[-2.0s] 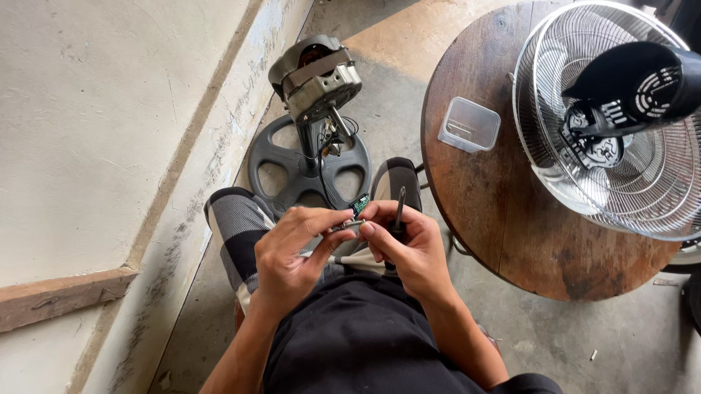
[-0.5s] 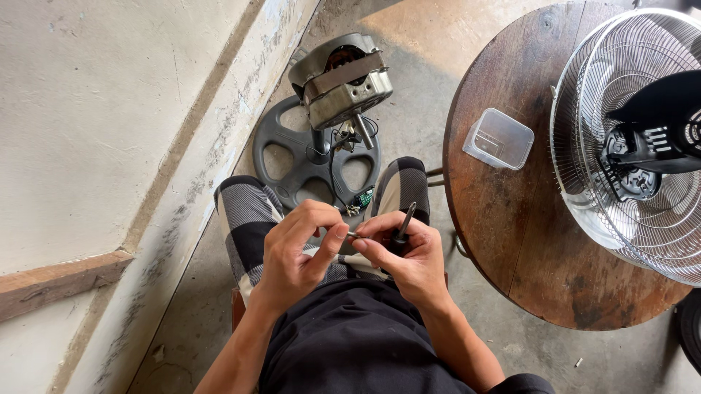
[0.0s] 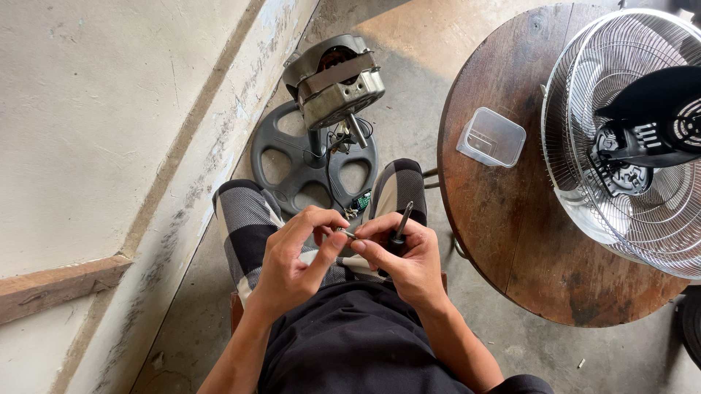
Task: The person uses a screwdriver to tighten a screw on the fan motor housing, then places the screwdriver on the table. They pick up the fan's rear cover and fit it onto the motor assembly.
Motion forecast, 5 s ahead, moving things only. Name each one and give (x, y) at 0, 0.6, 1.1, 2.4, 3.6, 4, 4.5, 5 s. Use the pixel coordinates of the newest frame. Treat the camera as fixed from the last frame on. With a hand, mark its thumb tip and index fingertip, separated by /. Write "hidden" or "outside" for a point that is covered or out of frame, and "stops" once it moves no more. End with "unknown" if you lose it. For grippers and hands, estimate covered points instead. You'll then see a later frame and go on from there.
black-handled screwdriver: (398, 238) (391, 257) (399, 256) (394, 284) (400, 276) (402, 233) (367, 163) (364, 153)
long silver screw: (348, 233) (341, 252) (345, 253) (347, 268) (356, 262) (362, 219) (332, 144) (336, 133)
left hand: (343, 236)/(341, 225) (333, 239)/(331, 255) (340, 265)/(340, 249) (342, 256)/(347, 260) (335, 250)/(342, 254) (286, 175)/(290, 172) (275, 77)/(287, 76) (293, 107)/(300, 97)
right hand: (360, 244)/(363, 234) (353, 261)/(354, 251) (362, 260)/(362, 250) (356, 278)/(357, 271) (368, 273)/(372, 264) (371, 228)/(373, 219) (339, 155)/(343, 147) (341, 143)/(344, 134)

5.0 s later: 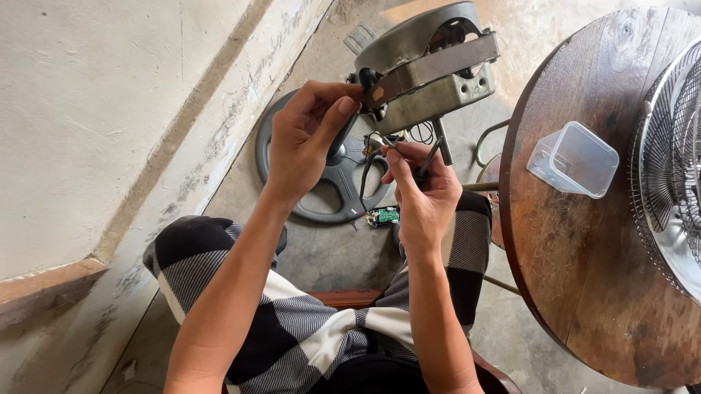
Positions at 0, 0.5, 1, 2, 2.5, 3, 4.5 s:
black-handled screwdriver: (423, 172) (431, 172) (446, 165) (447, 146) (423, 156) (437, 152) (425, 156)
grey metal fan motor: (425, 68) (429, 73) (443, 60) (447, 47) (446, 46) (453, 48) (456, 43)
long silver screw: (389, 142) (397, 146) (412, 136) hidden hidden hidden hidden
left hand: (346, 106)/(355, 93) (355, 132)/(358, 114) (375, 138)/(377, 130) (388, 140)/(388, 129) (382, 132)/(380, 115) (391, 122)/(391, 103) (401, 124)/(398, 109)
right hand: (395, 156)/(399, 145) (406, 155)/(410, 143) (422, 147)/(425, 140) (427, 124)/(429, 127) (426, 126)/(421, 125) (427, 127)/(422, 122) (436, 124)/(429, 124)

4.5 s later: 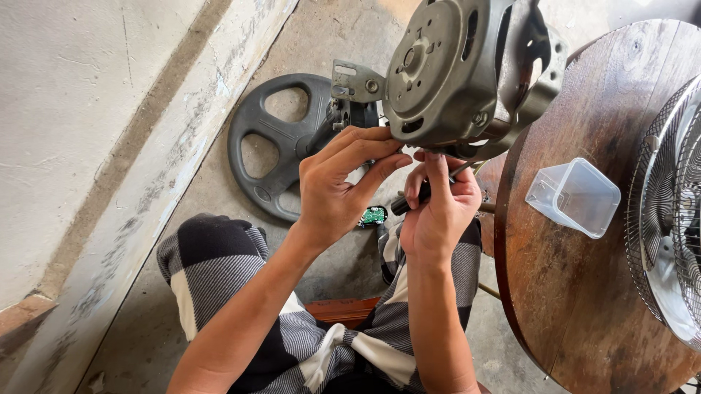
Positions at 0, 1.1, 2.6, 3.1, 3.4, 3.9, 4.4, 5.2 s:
black-handled screwdriver: (426, 188) (446, 187) (443, 179) (442, 179) (440, 181) (445, 174) (444, 164) (442, 162)
grey metal fan motor: (473, 74) (477, 78) (463, 71) (460, 67) (458, 69) (454, 59) (448, 50) (442, 53)
left hand: (403, 159)/(401, 144) (395, 153)/(392, 127) (390, 146)/(391, 125) (391, 143)/(386, 124) (386, 136)/(388, 122) (388, 128)/(387, 119) (388, 133)/(389, 118) (382, 127)/(387, 123)
right hand: (439, 154)/(431, 153) (433, 161)/(429, 158) (426, 152)/(422, 152) (425, 152)/(419, 152) (423, 153)/(419, 149) (426, 144)/(419, 146) (425, 138)/(418, 144) (423, 135)/(417, 144)

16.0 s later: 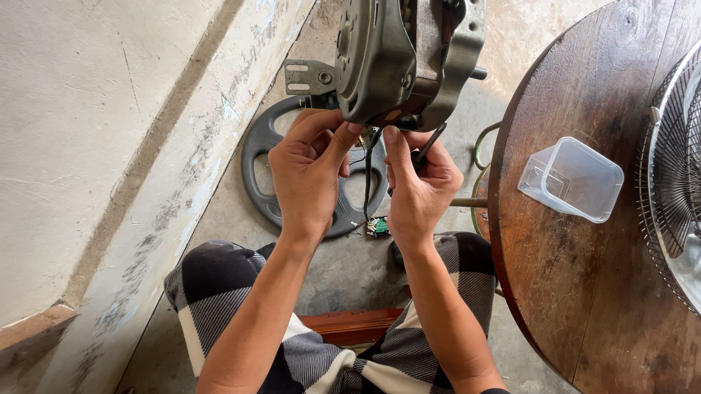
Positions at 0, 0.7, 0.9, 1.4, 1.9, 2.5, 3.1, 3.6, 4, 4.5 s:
black-handled screwdriver: (419, 156) (420, 156) (420, 157) (420, 156) (415, 159) (408, 169) stops
right hand: (395, 133)/(392, 141) (395, 132)/(392, 137) (396, 133)/(392, 139) (402, 133)/(397, 136) (403, 132)/(399, 136) (404, 129)/(401, 144) (408, 130)/(401, 142) (405, 129)/(399, 149) (405, 131)/(402, 151) (404, 132)/(398, 143)

